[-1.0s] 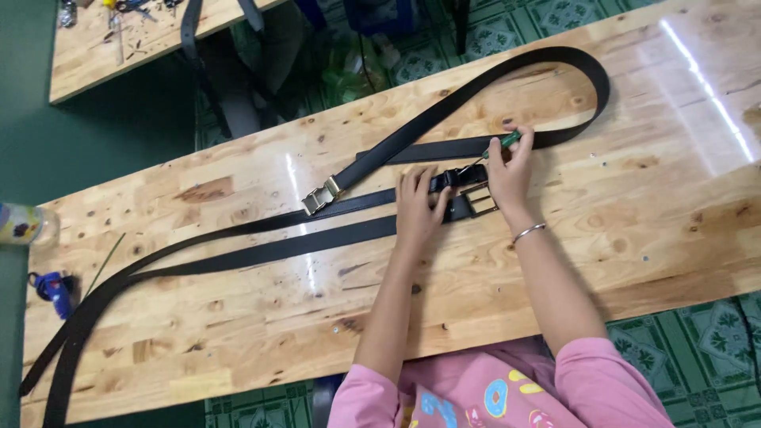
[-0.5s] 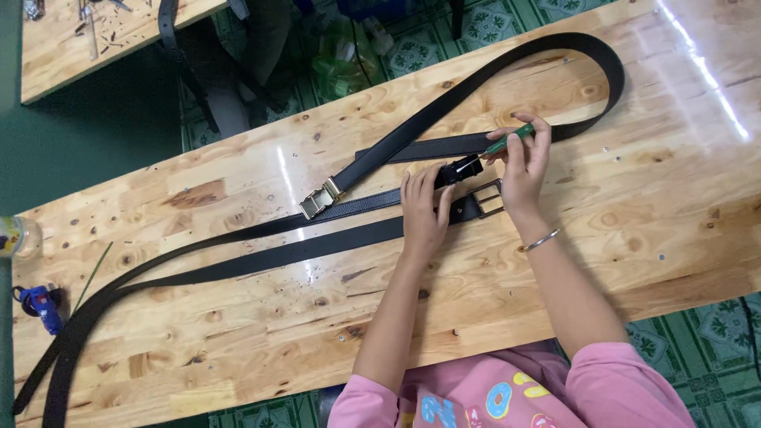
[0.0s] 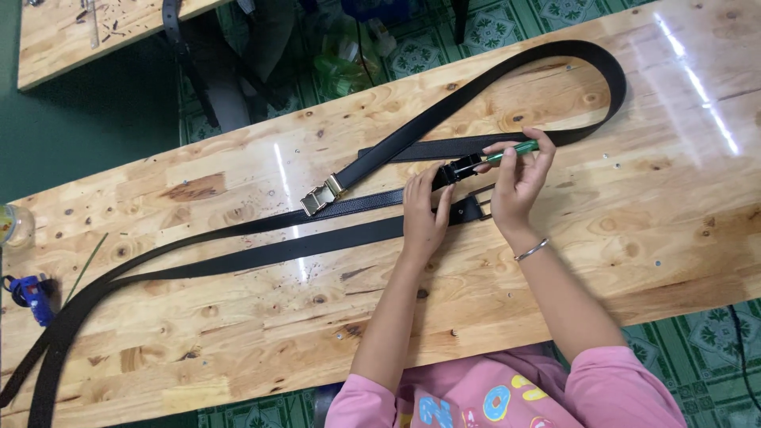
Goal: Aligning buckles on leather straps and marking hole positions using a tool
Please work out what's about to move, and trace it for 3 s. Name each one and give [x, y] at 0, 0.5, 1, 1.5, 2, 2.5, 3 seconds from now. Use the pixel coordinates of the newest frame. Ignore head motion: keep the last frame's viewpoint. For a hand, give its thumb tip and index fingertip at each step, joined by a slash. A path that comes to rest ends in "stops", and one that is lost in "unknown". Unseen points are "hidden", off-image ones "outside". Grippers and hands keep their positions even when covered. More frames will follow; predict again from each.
green-handled screwdriver: [503, 153] [501, 161] [499, 165] [506, 157] [498, 163] [484, 173] [505, 153]
right hand: [512, 149]/[529, 132] [501, 159]/[521, 141] [493, 161]/[517, 145] [501, 152]/[525, 135] [490, 161]/[507, 142] [482, 177]/[486, 154] [497, 149]/[522, 127]

